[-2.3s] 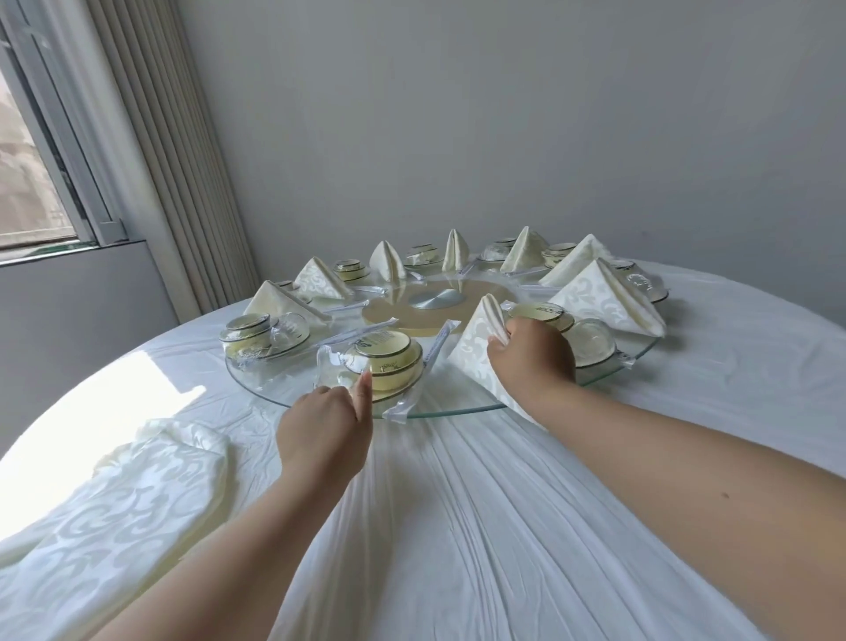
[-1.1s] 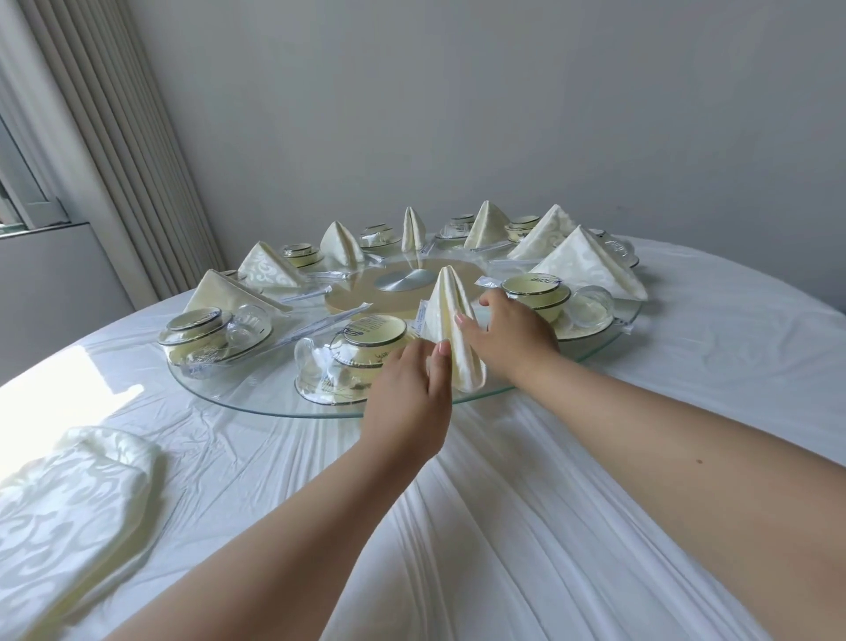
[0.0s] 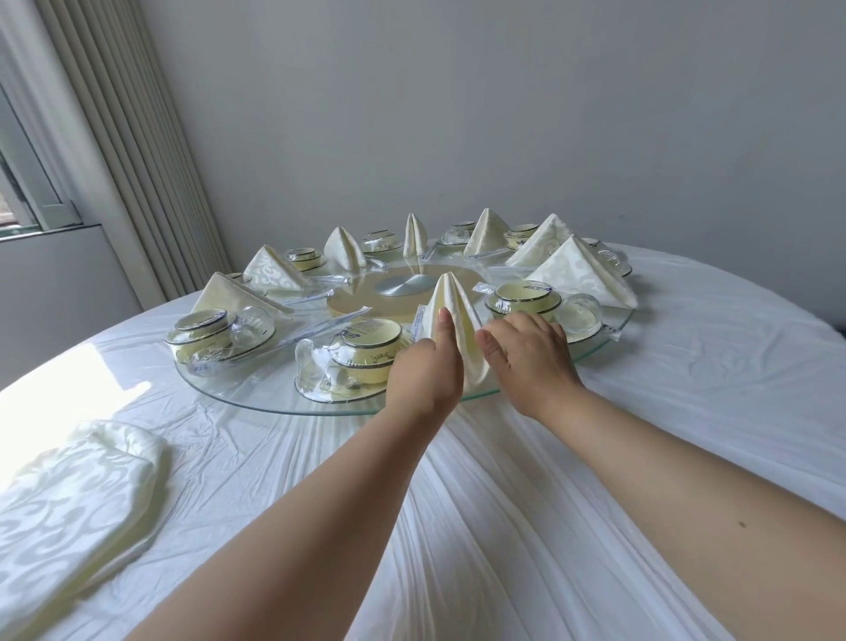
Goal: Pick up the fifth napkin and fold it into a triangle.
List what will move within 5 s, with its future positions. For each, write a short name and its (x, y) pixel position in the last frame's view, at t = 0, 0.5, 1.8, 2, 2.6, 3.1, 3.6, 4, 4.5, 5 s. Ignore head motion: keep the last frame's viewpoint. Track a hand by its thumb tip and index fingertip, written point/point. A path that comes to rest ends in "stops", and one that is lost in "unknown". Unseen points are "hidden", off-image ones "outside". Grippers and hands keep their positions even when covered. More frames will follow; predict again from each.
cream damask cloth napkin: (73, 515) (6, 549) (282, 572) (278, 584) (391, 596) (394, 636) (384, 594) outside outside hidden
left hand: (443, 309)/(454, 366) (155, 494)/(118, 483) (172, 529)/(169, 579) (136, 522)/(146, 562) (116, 503)/(112, 563) outside (128, 526)/(268, 483) (256, 542)/(285, 536) (197, 524)/(276, 498) outside
right hand: (480, 329)/(486, 343) (380, 490)/(399, 521) (370, 456)/(401, 449) (404, 443)/(378, 492) (627, 408)/(642, 411) outside (396, 494)/(424, 532) (388, 529)/(415, 542) outside unknown

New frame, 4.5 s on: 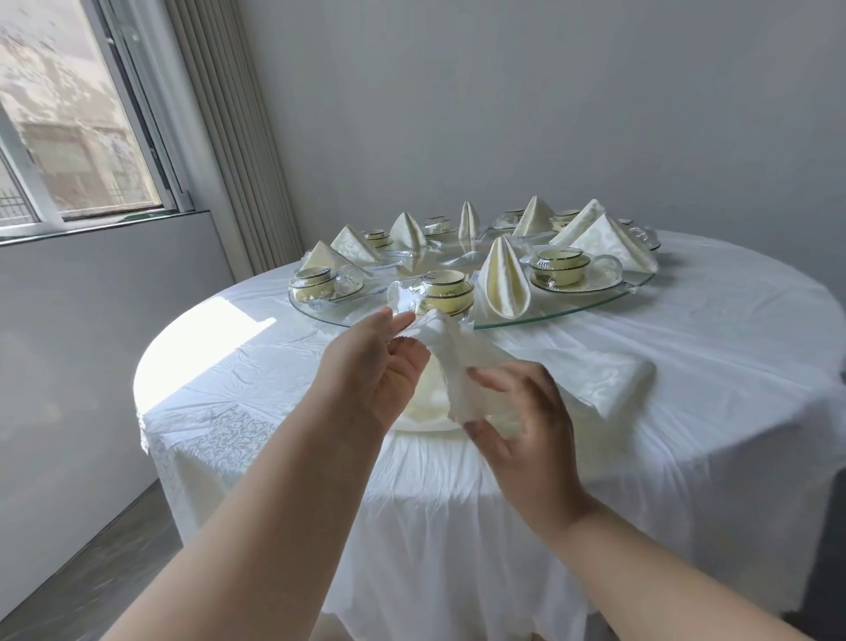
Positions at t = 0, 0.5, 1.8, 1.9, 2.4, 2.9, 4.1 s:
cream damask cloth napkin: (496, 383) (531, 351) (487, 428) (486, 435) (488, 420) (500, 417) (377, 467)
left hand: (391, 312)/(417, 316) (447, 353)/(395, 377) (345, 386)/(342, 420) (364, 402)/(362, 447) (391, 371)/(396, 377) (438, 419)/(431, 407) (191, 512)/(176, 537)
right hand: (458, 401)/(473, 367) (589, 171)/(590, 229) (416, 391)/(420, 377) (383, 401)/(375, 380) (527, 300)/(507, 334) (545, 296)/(523, 329) (401, 368)/(416, 365)

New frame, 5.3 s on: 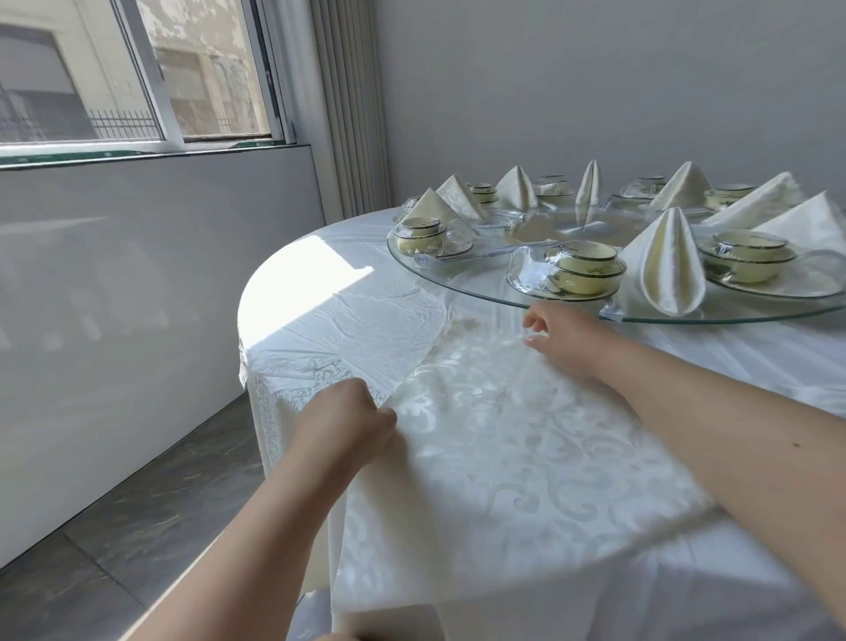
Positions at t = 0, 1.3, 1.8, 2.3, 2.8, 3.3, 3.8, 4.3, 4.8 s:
cream damask cloth napkin: (522, 463) (631, 415) (661, 416) (636, 414) (606, 415) (627, 414) (590, 413) (668, 446) (628, 473)
left hand: (370, 413)/(359, 420) (479, 344)/(472, 331) (611, 386)/(598, 357) (624, 447)/(574, 387) (507, 447)/(467, 387) (471, 472)/(481, 415) (348, 435)/(368, 425) (385, 330)/(375, 313) (444, 332)/(441, 337)
right hand: (525, 339)/(526, 325) (760, 373)/(806, 383) (699, 386)/(694, 341) (673, 440)/(664, 385) (668, 442)/(665, 390) (533, 476)/(506, 405) (536, 475)/(502, 406) (552, 476)/(579, 507) (613, 480)/(580, 407)

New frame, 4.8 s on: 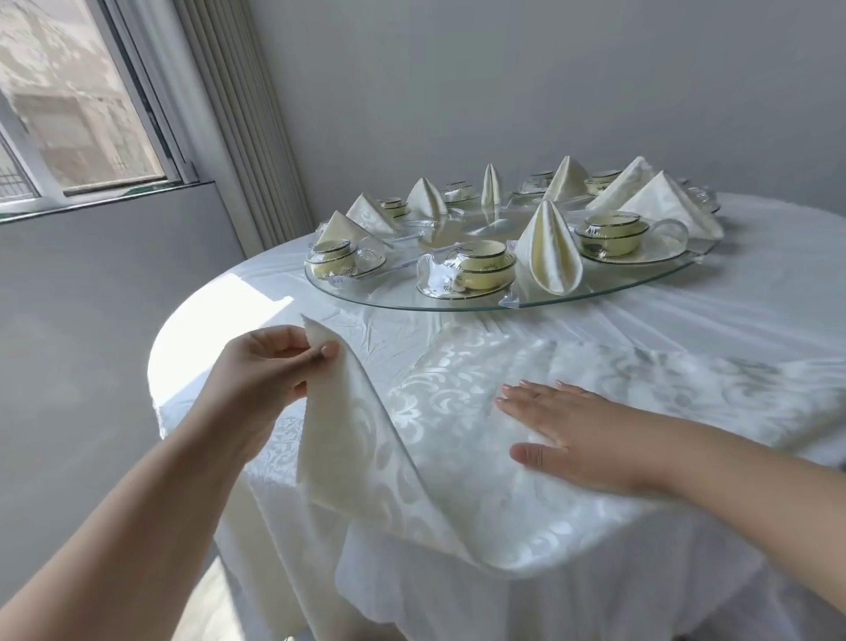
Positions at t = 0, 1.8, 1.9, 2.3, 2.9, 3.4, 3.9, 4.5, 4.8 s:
cream damask cloth napkin: (516, 443) hidden hidden (549, 423) (543, 398) (542, 411) (578, 429) (582, 416) (582, 415)

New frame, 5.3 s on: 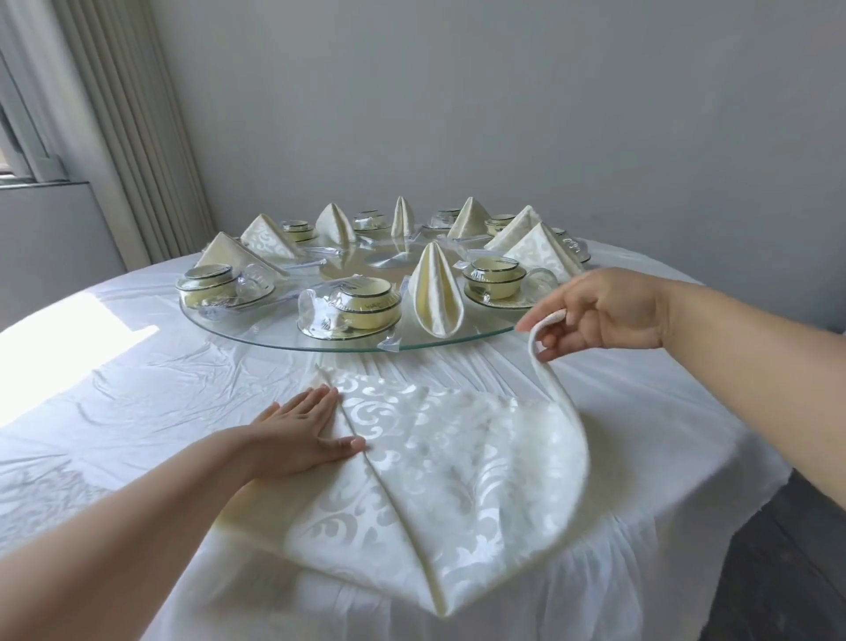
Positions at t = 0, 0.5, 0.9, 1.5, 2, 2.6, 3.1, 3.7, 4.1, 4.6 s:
cream damask cloth napkin: (416, 482) (375, 475) (372, 479) (372, 481) (369, 468) (374, 477) (371, 471) (356, 282) (391, 324) (410, 495)
left hand: (368, 440)/(340, 385) (341, 407)/(337, 406) (310, 410)/(318, 415) (327, 404)/(342, 403) (327, 406)/(348, 389) (318, 416)/(283, 385) (323, 429)/(282, 423) (310, 231)/(291, 227) (330, 336)/(322, 322) (364, 511)/(332, 510)
right hand: (573, 326)/(526, 335) (348, 372)/(360, 383) (341, 369)/(348, 373) (322, 348)/(335, 362) (355, 606)/(304, 593) (369, 388)/(391, 365) (365, 407)/(391, 384) (391, 209)/(407, 209) (456, 317)/(449, 320) (454, 477)/(477, 472)

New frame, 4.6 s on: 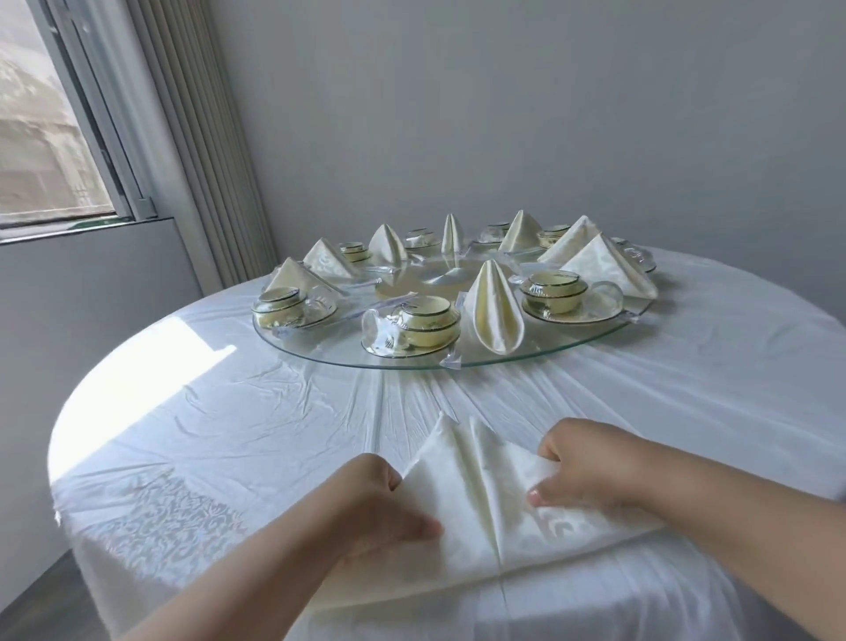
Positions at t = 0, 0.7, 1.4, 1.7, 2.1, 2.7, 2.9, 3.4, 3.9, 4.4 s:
cream damask cloth napkin: (482, 515) (468, 499) (472, 502) (475, 498) (483, 501) (490, 508) (491, 514) (492, 522) (483, 517) (482, 534)
left hand: (439, 530)/(407, 527) (424, 476)/(401, 465) (463, 492)/(462, 457) (491, 543)/(484, 461) (494, 562)/(483, 466) (510, 513)/(485, 482) (523, 531)/(493, 460) (520, 554)/(497, 466) (514, 548)/(490, 461) outside/(498, 522)
right hand: (526, 498)/(550, 495) (490, 453)/(524, 452) (474, 463)/(450, 441) (477, 441)/(450, 431) (399, 435)/(413, 432) (450, 406)/(492, 417) (486, 404)/(530, 433) (464, 392)/(479, 388) (498, 478)/(463, 432) (508, 493)/(467, 443)

